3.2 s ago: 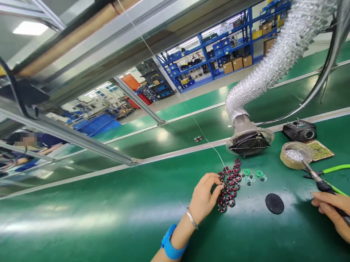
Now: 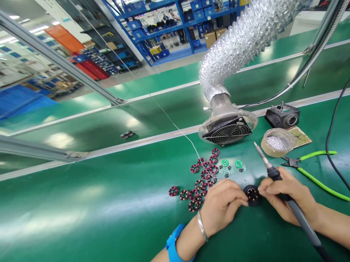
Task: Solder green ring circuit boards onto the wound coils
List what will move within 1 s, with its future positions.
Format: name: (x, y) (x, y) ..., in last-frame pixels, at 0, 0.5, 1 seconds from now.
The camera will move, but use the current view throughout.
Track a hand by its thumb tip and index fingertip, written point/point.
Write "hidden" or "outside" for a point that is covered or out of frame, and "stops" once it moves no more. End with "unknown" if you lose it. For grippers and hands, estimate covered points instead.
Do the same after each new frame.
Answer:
soldering iron: (284, 191) (286, 182) (277, 196)
green ring circuit board: (239, 164) (238, 163) (250, 188)
left hand: (245, 195)/(247, 202) (236, 167)/(241, 165) (254, 187)/(246, 177)
right hand: (267, 190)/(267, 197) (267, 180)/(264, 176) (261, 193)/(256, 192)

